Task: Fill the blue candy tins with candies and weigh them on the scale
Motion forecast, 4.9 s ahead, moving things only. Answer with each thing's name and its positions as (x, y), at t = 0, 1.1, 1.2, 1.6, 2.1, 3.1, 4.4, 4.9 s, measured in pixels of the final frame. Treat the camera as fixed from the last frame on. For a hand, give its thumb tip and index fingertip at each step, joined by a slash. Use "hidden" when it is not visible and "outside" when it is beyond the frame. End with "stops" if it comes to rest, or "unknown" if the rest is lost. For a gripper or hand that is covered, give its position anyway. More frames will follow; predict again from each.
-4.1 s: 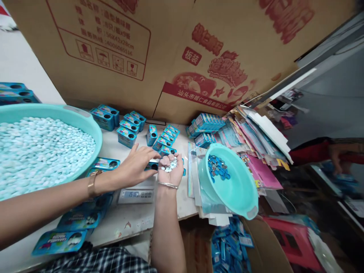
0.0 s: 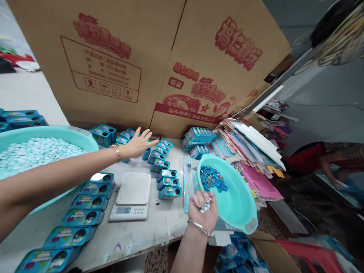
blue candy tin: (147, 152) (147, 152) (147, 152) (147, 152) (140, 183) (146, 174) (131, 185) (137, 186)
handful of pale mint candies: (205, 206) (169, 186) (168, 182) (166, 178) (172, 185) hidden (166, 184) (167, 186)
left hand: (159, 154)/(161, 146) (89, 167)/(90, 155) (91, 173)/(91, 161) (115, 182)/(120, 167) (137, 187)/(140, 181) (146, 179)/(147, 170) (115, 190)/(122, 169) (134, 179)/(135, 183)
right hand: (211, 193)/(210, 198) (175, 172)/(173, 176) (173, 170)/(170, 175) (172, 165)/(169, 169) (179, 173)/(177, 177) unknown

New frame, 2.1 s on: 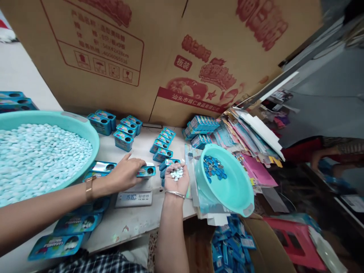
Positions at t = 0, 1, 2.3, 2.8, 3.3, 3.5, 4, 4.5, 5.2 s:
blue candy tin: (144, 171) (152, 164) (137, 175) (143, 175) (147, 178) hidden hidden hidden (144, 178)
handful of pale mint candies: (177, 174) hidden (173, 174) (173, 176) (171, 175) (169, 175) (168, 177) (169, 178) (181, 182)
left hand: (141, 176)/(144, 170) (151, 169)/(152, 159) (121, 180)/(126, 159) (139, 169)/(140, 173) (157, 172)/(160, 171) (164, 177)/(164, 178) (162, 173)/(164, 175) (166, 173)/(166, 174) (148, 156)/(146, 155)

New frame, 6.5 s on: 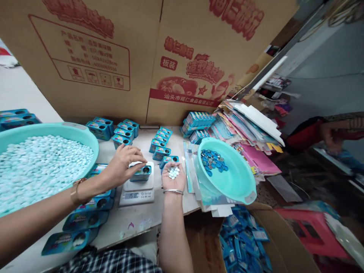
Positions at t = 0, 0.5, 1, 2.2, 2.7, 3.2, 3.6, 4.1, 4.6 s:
blue candy tin: (140, 173) (140, 173) (140, 173) (141, 173) (143, 172) (177, 190) (166, 182) stops
blue candy tin: (122, 142) (122, 142) (122, 142) (122, 142) (122, 142) (122, 142) (123, 144) (125, 147) (138, 170)
handful of pale mint candies: (173, 172) (170, 172) (176, 173) (185, 176) (191, 177) (201, 184) (196, 181) (186, 178) (178, 177)
left hand: (147, 165)/(148, 165) (147, 159)/(149, 155) (144, 169)/(147, 161) (139, 147)/(141, 142) (142, 177)/(145, 165) (175, 195)/(178, 187) (137, 150)/(139, 134) (126, 150)/(129, 145) (135, 162)/(122, 130)
right hand: (178, 159)/(178, 164) (174, 159)/(174, 164) (180, 160)/(179, 166) (189, 166)/(191, 169) (196, 168)/(198, 171) (204, 174)/(208, 177) (200, 170)/(203, 173) (189, 166)/(191, 171) (183, 163)/(180, 168)

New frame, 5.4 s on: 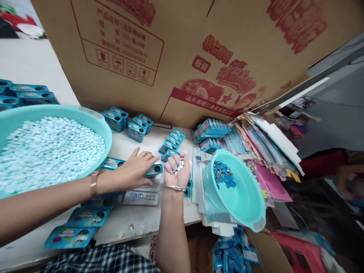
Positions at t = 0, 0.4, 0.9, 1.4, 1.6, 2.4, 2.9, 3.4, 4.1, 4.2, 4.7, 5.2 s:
handful of pale mint candies: (179, 165) (180, 166) (181, 170) (173, 165) (175, 166) (178, 167) (169, 164) (172, 165) (196, 175) (204, 181) (203, 184) (173, 173)
left hand: (151, 179)/(159, 162) (152, 176)/(161, 154) (152, 176)/(160, 157) (155, 178)/(162, 166) (155, 179)/(161, 166) (150, 177)/(155, 157) (152, 177)/(159, 160) (153, 178)/(159, 160) (148, 168)/(151, 149) (147, 168)/(151, 148) (153, 178)/(162, 160) (170, 169)/(169, 172)
right hand: (186, 152)/(183, 157) (188, 153)/(184, 158) (190, 158)/(187, 163) (185, 152)/(178, 156) (186, 153)/(180, 158) (190, 153)/(183, 159) (181, 152)/(174, 156) (183, 153)/(176, 157) (202, 162)/(201, 168) (211, 169)/(211, 174) (212, 172)/(209, 177) (181, 162)/(178, 167)

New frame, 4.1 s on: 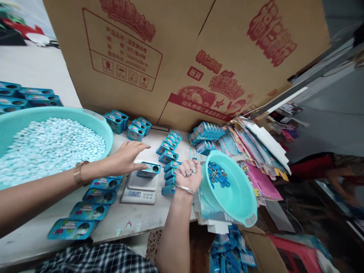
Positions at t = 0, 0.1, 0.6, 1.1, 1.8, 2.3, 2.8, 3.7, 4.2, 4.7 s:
blue candy tin: (148, 171) (148, 171) (151, 169) (153, 170) (156, 171) (157, 149) (156, 145) stops
blue candy tin: (135, 133) (135, 133) (135, 133) (135, 133) (135, 133) (135, 133) (135, 135) (150, 167) (150, 167) hidden
handful of pale mint candies: (191, 171) (198, 176) (197, 180) (170, 170) (188, 176) (189, 180) (190, 179) (178, 172) (178, 162) (172, 161)
left hand: (147, 165)/(150, 148) (146, 165)/(149, 147) (152, 175)/(160, 159) (167, 166)/(166, 169) (165, 162)/(167, 158) (153, 151)/(159, 149) (135, 134)/(139, 129) (131, 155)/(125, 123) (146, 167)/(148, 142) (164, 162)/(166, 161)
right hand: (196, 159)/(196, 165) (204, 165)/(204, 170) (205, 168)/(203, 173) (177, 160)/(175, 164) (196, 168)/(195, 173) (195, 171)/(197, 175) (195, 172)/(196, 175) (187, 161)/(184, 166) (185, 152)/(181, 155) (182, 152)/(178, 155)

